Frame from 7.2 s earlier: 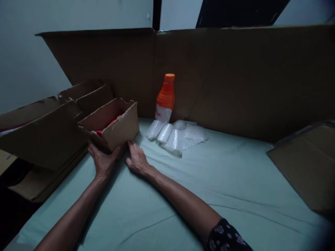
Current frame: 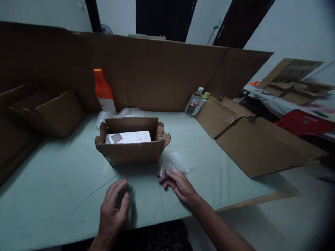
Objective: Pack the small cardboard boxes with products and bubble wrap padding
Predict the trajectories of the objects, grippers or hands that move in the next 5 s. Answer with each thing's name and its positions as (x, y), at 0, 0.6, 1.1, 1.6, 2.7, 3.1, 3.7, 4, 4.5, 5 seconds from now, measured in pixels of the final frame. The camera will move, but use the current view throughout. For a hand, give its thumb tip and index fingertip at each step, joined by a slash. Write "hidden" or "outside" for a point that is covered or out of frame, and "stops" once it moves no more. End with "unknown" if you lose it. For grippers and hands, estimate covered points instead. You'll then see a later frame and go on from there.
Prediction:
short bubble wrap sheet: (175, 164) (157, 184) (160, 190) (163, 195) (160, 192) stops
left hand: (125, 193)/(125, 182) (135, 196)/(144, 187) (144, 212)/(154, 207) (149, 218)/(158, 218) (151, 207)/(156, 209) (151, 208)/(156, 209) (149, 205)/(156, 188) (150, 204)/(156, 190) (143, 214)/(148, 197) (143, 209)/(151, 196)
right hand: (166, 169)/(162, 172) (155, 199)/(148, 214) (158, 197)/(155, 191) (164, 176)/(160, 174) (160, 188)/(155, 182) (163, 179)/(159, 171) (161, 210)/(155, 195) (162, 206)/(156, 195) (162, 202)/(156, 197) (161, 202)/(155, 198)

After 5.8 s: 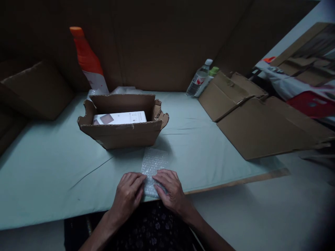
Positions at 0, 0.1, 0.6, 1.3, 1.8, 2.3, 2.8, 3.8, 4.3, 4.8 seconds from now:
short bubble wrap sheet: (154, 172) (154, 171) (153, 171) (153, 166) (151, 167) (152, 167) (151, 167) (151, 177) stops
left hand: (141, 183)/(147, 177) (141, 183)/(147, 177) (144, 188)/(146, 178) (143, 174)/(145, 168) (145, 180)/(149, 171) (145, 170)/(146, 162) (143, 170)/(144, 159) (147, 178)/(149, 168) stops
right hand: (157, 184)/(152, 178) (157, 190)/(153, 178) (155, 192)/(151, 185) (164, 177)/(159, 169) (158, 178)/(153, 174) (160, 172)/(157, 165) (157, 169)/(156, 166) (154, 175)/(152, 172) stops

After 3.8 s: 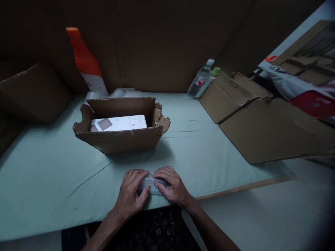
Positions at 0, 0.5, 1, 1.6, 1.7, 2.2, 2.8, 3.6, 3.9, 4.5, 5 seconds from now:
short bubble wrap sheet: (151, 184) (150, 185) (151, 185) (151, 185) (151, 185) (150, 185) (140, 173) (140, 183) (142, 184) (140, 179) (139, 175)
left hand: (147, 185)/(149, 174) (146, 185)/(149, 176) (146, 186)/(149, 176) (146, 185)/(150, 176) (146, 185)/(150, 176) (145, 184)/(149, 177) (133, 173)/(134, 163) (129, 200)/(133, 194) (131, 200)/(134, 183) (127, 196)/(135, 193) (129, 190)/(133, 185)
right hand: (155, 182)/(153, 179) (154, 182)/(152, 181) (153, 182)/(151, 179) (152, 178)/(148, 176) (151, 178)/(148, 176) (152, 178)/(148, 177) (157, 174)/(155, 169) (153, 172)/(150, 169) (145, 170)/(143, 166) (147, 163)/(146, 162) (143, 190)/(142, 188)

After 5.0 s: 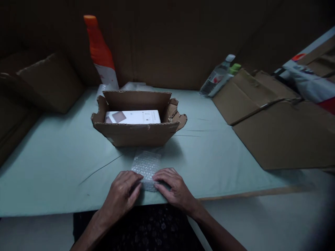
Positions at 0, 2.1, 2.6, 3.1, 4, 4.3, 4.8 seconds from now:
small cardboard box with white product carton: (137, 119) (137, 119) (137, 119) (122, 102) (112, 108) stops
short bubble wrap sheet: (146, 170) (94, 150) stops
long bubble wrap sheet: (140, 87) (150, 94) (160, 101) (166, 108) (184, 147) (175, 159) (166, 148)
right hand: (153, 186)/(152, 183) (156, 104)/(153, 101) (167, 92)/(167, 94) (172, 109)/(170, 107) (175, 158)/(169, 150) (176, 173)/(170, 162) (172, 185)/(169, 168)

